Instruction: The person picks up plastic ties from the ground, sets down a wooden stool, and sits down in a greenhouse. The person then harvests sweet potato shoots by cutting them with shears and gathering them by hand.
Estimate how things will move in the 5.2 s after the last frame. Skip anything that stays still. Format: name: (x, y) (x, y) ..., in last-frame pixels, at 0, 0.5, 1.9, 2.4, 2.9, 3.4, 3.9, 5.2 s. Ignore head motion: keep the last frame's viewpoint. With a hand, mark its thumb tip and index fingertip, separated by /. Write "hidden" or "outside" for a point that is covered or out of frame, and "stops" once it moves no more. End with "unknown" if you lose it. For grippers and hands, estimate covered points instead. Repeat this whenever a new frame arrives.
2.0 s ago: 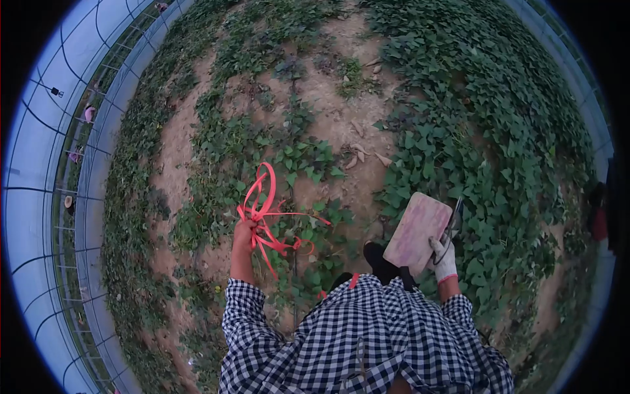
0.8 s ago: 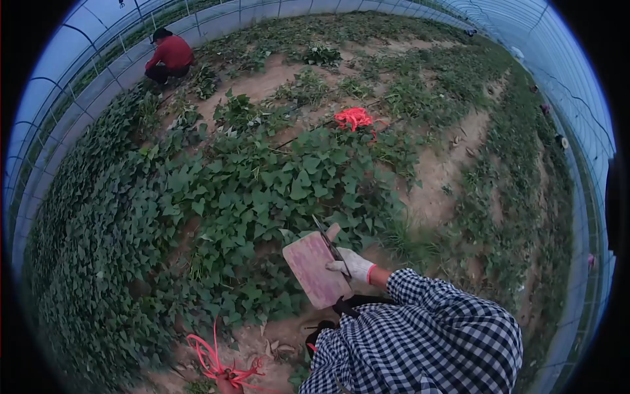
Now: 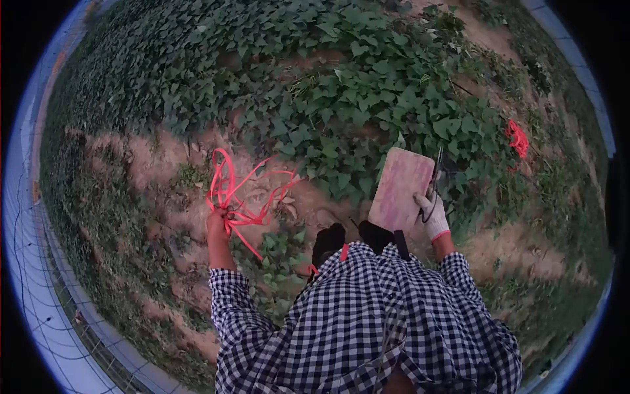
bunch of red plastic ties: (228, 207) (208, 244) (207, 298) (207, 322) (193, 319) (156, 324) (147, 326) (136, 334)
small wooden stool: (401, 189) (345, 190) (284, 172) (222, 161) (164, 197) (115, 217) (98, 231) (90, 272)
metal shears: (434, 182) (375, 171) (301, 140) (220, 130) (154, 174) (106, 200) (90, 217) (84, 263)
left hand: (224, 209)/(225, 205) (208, 247)/(206, 242) (208, 303)/(205, 300) (208, 325)/(205, 324) (195, 322)/(193, 321) (157, 326)/(156, 326) (148, 328)/(148, 329) (136, 336)/(136, 336)
right hand: (417, 195)/(417, 185) (361, 191)/(363, 177) (290, 166)/(293, 145) (220, 151)/(225, 145) (158, 191)/(162, 184) (109, 211)/(114, 206) (93, 226)/(95, 221) (86, 269)/(88, 265)

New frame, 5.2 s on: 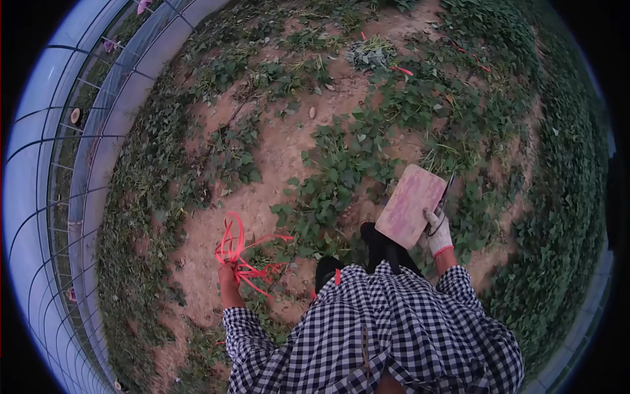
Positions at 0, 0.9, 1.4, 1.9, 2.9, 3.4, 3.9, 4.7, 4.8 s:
bunch of red plastic ties: (234, 258) (213, 136) (223, 72) (249, 30) outside outside outside outside outside
small wooden stool: (411, 205) (328, 43) (323, 13) outside outside outside outside outside outside
metal shears: (441, 202) (379, 65) (372, 32) (391, 9) outside outside outside outside outside
left hand: (231, 266)/(229, 260) (210, 139)/(211, 135) (221, 73)/(223, 71) (245, 31)/(246, 30) outside outside outside outside outside
right hand: (426, 211)/(426, 202) (363, 69)/(369, 72) (358, 36)/(364, 40) (378, 9)/(382, 14) outside outside outside outside outside

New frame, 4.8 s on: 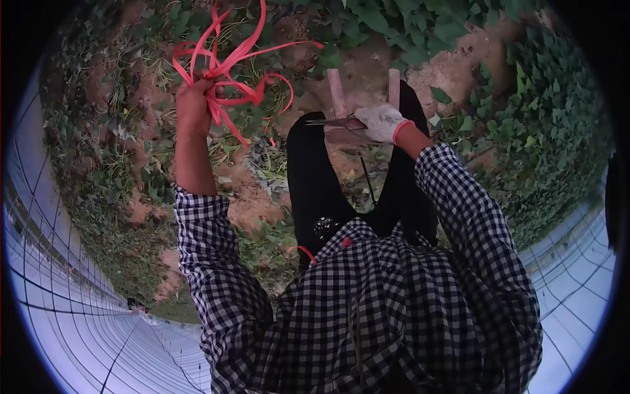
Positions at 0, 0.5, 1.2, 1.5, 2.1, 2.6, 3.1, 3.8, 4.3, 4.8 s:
bunch of red plastic ties: (217, 75) (230, 80) (222, 37) (201, 33) (237, 15) outside outside (483, 96) (391, 83) (391, 83)
small wooden stool: (352, 128) (320, 124) (299, 109) stops
metal shears: (341, 123) (315, 124) (309, 112) (306, 66) (216, 6) outside outside (526, 115) (445, 48) (232, 2)
left hand: (208, 81)/(209, 73) (212, 67)/(210, 62) (189, 40)/(192, 33) (180, 45)/(179, 39) (220, 36)/(224, 30) (242, 31)/(241, 20) (220, 34)/(222, 22) (215, 40)/(215, 33) (162, 101)/(159, 93) (201, 103)/(198, 96)
right hand: (360, 125)/(364, 123) (329, 129)/(332, 127) (318, 104)/(320, 99) (312, 66)/(313, 63) (213, 34)/(225, 32) (237, 13)/(238, 13) outside (547, 111)/(544, 107) (517, 25)/(505, 14) (228, 10)/(232, 9)

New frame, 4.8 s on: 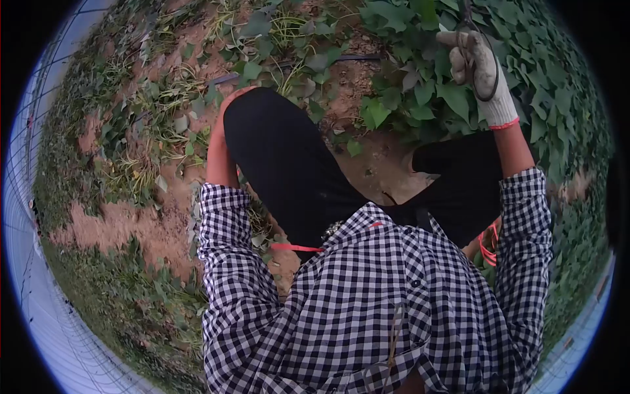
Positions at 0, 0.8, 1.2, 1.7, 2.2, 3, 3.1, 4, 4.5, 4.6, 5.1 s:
metal shears: (472, 34) (335, 130) (342, 130) (324, 141) (308, 159) (304, 130) (311, 141) (295, 123) (296, 126) (297, 122) (375, 97)
bunch of sweet potato shoots: hidden (274, 114) (274, 114) (247, 130) (238, 130) (224, 116) (219, 119) (219, 120) (226, 114) (221, 114) (263, 51)
left hand: (255, 98)/(257, 88) (251, 149)/(249, 139) (312, 129)/(313, 126) (272, 156)/(257, 144) (283, 138)/(284, 131) (257, 118)/(257, 117) (257, 120)/(256, 119) (263, 120)/(261, 117) (263, 112)/(260, 109) (255, 103)/(252, 101) (263, 50)/(261, 30)
right hand: (474, 36)/(442, 36) (336, 141)/(349, 154) (340, 135)/(351, 154) (325, 145)/(340, 155) (302, 165)/(319, 159) (303, 136)/(327, 133) (315, 145)/(338, 136) (303, 133)/(319, 120) (308, 138)/(321, 128) (305, 133)/(322, 127) (384, 103)/(376, 124)

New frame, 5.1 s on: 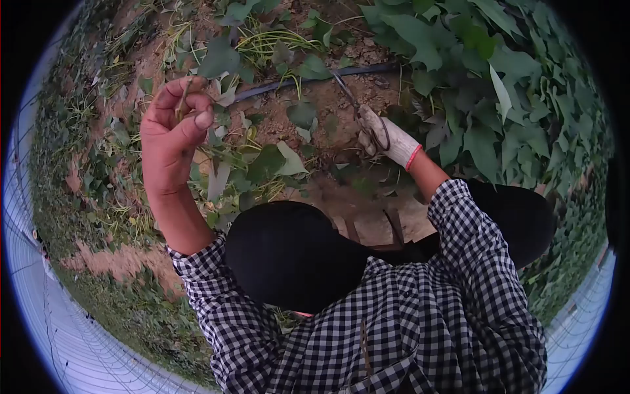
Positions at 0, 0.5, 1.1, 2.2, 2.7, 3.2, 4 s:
metal shears: (354, 102) (343, 86) (328, 94) (311, 85) (328, 65) (279, 89) (281, 80)
bunch of sweet potato shoots: (207, 118) (250, 68) (254, 106) (225, 69) (241, 103) (236, 108) (226, 73)
left hand: (207, 115)/(199, 83) (305, 69)/(307, 66) (299, 118)/(309, 113) (259, 63)/(260, 59) (256, 120)/(257, 111) (245, 129)/(250, 117) (243, 67)/(246, 63)
right hand: (364, 109)/(360, 132) (350, 90)/(344, 120) (330, 98)/(340, 126) (312, 88)/(327, 114) (328, 66)/(335, 89) (280, 86)/(310, 82) (291, 81)/(313, 72)

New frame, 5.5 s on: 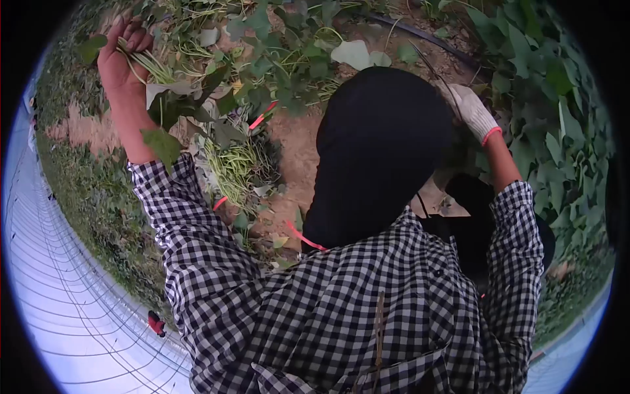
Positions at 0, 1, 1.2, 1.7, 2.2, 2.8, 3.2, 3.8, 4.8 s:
metal shears: (437, 77) (537, 96) (518, 92) (530, 91) (508, 93) (525, 93) (510, 81) (487, 113) (518, 104)
bunch of sweet potato shoots: (162, 84) outside (452, 36) (359, 38) (362, 26) outside outside outside (406, 3)
right hand: (441, 85)/(447, 100) (521, 102)/(521, 84) (512, 114)/(519, 102) (530, 109)/(523, 110) (508, 110)/(523, 116) (527, 109)/(532, 120) (513, 84)/(515, 95) (488, 121)/(494, 125) (520, 119)/(503, 124)

